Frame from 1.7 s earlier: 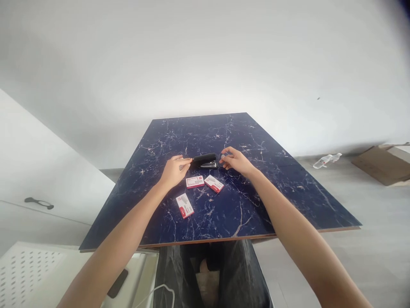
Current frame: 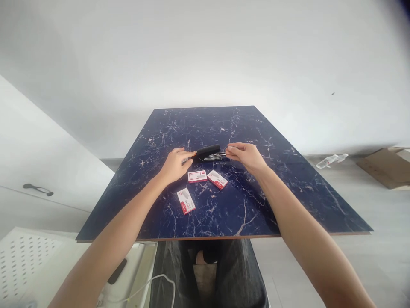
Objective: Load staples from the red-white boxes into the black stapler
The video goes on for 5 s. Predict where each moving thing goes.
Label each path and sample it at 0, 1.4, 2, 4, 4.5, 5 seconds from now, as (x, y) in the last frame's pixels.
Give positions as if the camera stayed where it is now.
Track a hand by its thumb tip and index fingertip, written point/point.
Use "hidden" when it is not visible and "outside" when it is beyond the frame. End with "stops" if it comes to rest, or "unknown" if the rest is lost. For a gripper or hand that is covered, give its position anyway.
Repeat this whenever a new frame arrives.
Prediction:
red-white staple box: (217, 179) (217, 179) (221, 183) (199, 168) hidden hidden
red-white staple box: (186, 201) (186, 201) (186, 201) (186, 201) (197, 169) (199, 168)
small white box with picture: hidden hidden (189, 158) (197, 155) stops
left hand: (191, 160)/(196, 153) (196, 162)/(196, 149) (188, 165)/(191, 151) (200, 185)/(201, 170) (192, 172)/(202, 168) (200, 164)/(201, 154)
right hand: (228, 147)/(227, 145) (216, 166)/(219, 142) (229, 194)/(217, 180) (208, 159)/(210, 145) stops

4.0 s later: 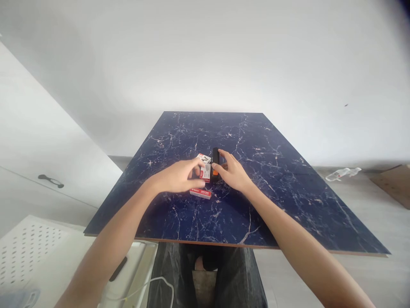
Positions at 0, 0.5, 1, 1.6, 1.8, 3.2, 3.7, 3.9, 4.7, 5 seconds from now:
black stapler with orange button: (215, 162) (215, 165) (215, 164) (216, 163) (214, 165) (297, 151) stops
red-white staple box: (201, 192) (203, 173) (205, 172) (205, 173) (205, 174) (289, 161) stops
small white box with picture: (204, 159) (204, 159) (205, 159) (207, 157) (206, 159) (278, 152) stops
left hand: (206, 189)/(207, 174) (198, 176)/(209, 173) (206, 169)/(208, 159) (206, 164)/(208, 150) (202, 186)/(202, 151) (210, 161)/(216, 152) (211, 162)/(216, 155) stops

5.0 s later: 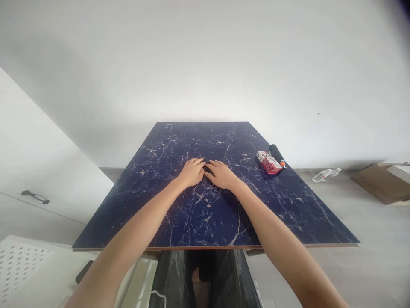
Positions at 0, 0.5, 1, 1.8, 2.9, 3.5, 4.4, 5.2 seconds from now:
black stapler with orange button: (277, 156) (274, 152) (244, 153) (166, 155) (166, 158) (169, 160) (171, 166) (171, 164)
red-white staple box: (272, 165) (268, 164) (240, 165) (160, 156) (158, 157) (159, 158) (159, 157) (151, 152)
small white box with picture: (261, 157) (261, 156) (232, 156) (165, 151) (163, 152) (168, 151) stops
left hand: (203, 168)/(206, 162) (175, 162)/(177, 156) (179, 166)/(183, 160) (159, 157)/(161, 155) (156, 156)/(157, 154) (164, 166)/(162, 152) (156, 159)/(157, 153) (153, 158)/(149, 150)
right hand: (208, 170)/(207, 163) (272, 154)/(276, 148) (242, 158)/(246, 147) (167, 156)/(174, 147) (174, 162)/(174, 148) (180, 161)/(177, 156) (191, 164)/(185, 162) (192, 164)/(187, 162)

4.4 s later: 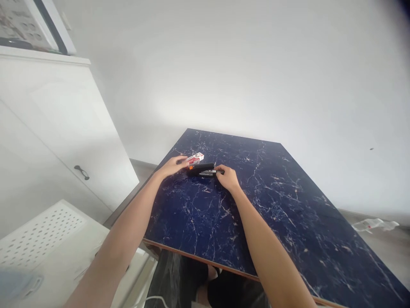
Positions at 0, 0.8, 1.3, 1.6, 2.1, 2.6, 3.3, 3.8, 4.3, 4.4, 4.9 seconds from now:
black stapler with orange button: (202, 170) (203, 169) (218, 171) (218, 171) (218, 171) (218, 171) (218, 171) (218, 171) (204, 168) stops
red-white staple box: (191, 160) (184, 153) (214, 157) (217, 165) (224, 170) (225, 170) (226, 170) (186, 158) (185, 159) stops
left hand: (189, 161)/(188, 155) (185, 159)/(182, 151) (208, 163)/(211, 152) (214, 166)/(214, 160) (219, 170)/(218, 165) (218, 171)/(220, 165) (221, 176)/(220, 167) (183, 155)/(183, 153) (183, 160)/(186, 156) (182, 160)/(185, 156) (198, 170)/(200, 163)
right hand: (219, 172)/(214, 169) (221, 173)/(216, 170) (234, 170)/(234, 168) (242, 166)/(242, 163) (236, 164)/(235, 162) (234, 166)/(230, 165) (232, 166)/(229, 165) (233, 173)/(233, 168) (223, 178)/(225, 167) (222, 178)/(225, 166) (212, 181)/(218, 163)

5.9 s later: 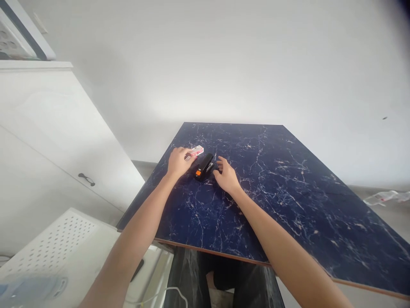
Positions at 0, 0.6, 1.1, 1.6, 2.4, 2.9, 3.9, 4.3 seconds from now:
black stapler with orange button: (205, 167) (204, 167) (204, 167) (205, 166) (233, 181) (235, 182) (243, 174) (245, 173)
red-white staple box: (180, 157) (181, 157) (183, 158) (196, 164) (225, 177) (222, 177) (213, 169) (216, 171)
small white box with picture: (199, 150) (199, 150) (199, 150) (199, 150) (240, 169) (262, 192) stops
left hand: (193, 156)/(191, 152) (176, 154)/(179, 153) (179, 155)/(182, 156) (195, 159)/(196, 158) (223, 175)/(230, 172) (219, 172)/(225, 168) (210, 167)/(211, 164) (220, 176)/(223, 172)
right hand: (216, 171)/(217, 157) (214, 172)/(213, 160) (214, 173)/(212, 160) (217, 163)/(214, 153) (234, 167)/(233, 166) (244, 183)/(233, 165) (247, 178)/(244, 167) (247, 177)/(244, 172)

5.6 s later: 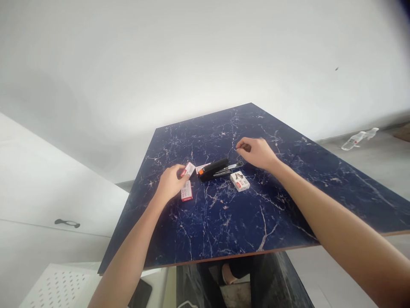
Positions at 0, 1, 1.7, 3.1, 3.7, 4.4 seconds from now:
red-white staple box: (188, 171) (206, 173) (207, 174) (188, 165) (209, 175) (216, 184)
strip of metal staples: hidden hidden hidden (230, 152) (241, 154) (249, 155)
left hand: (187, 174)/(185, 170) (196, 178)/(199, 166) (199, 179)/(200, 168) (182, 164)/(180, 162) (201, 180)/(201, 174) (203, 177)/(204, 167)
right hand: (240, 150)/(238, 149) (211, 182)/(210, 170) (213, 180)/(206, 165) (230, 147)/(234, 148) (214, 164)/(212, 174) (249, 151)/(246, 147)

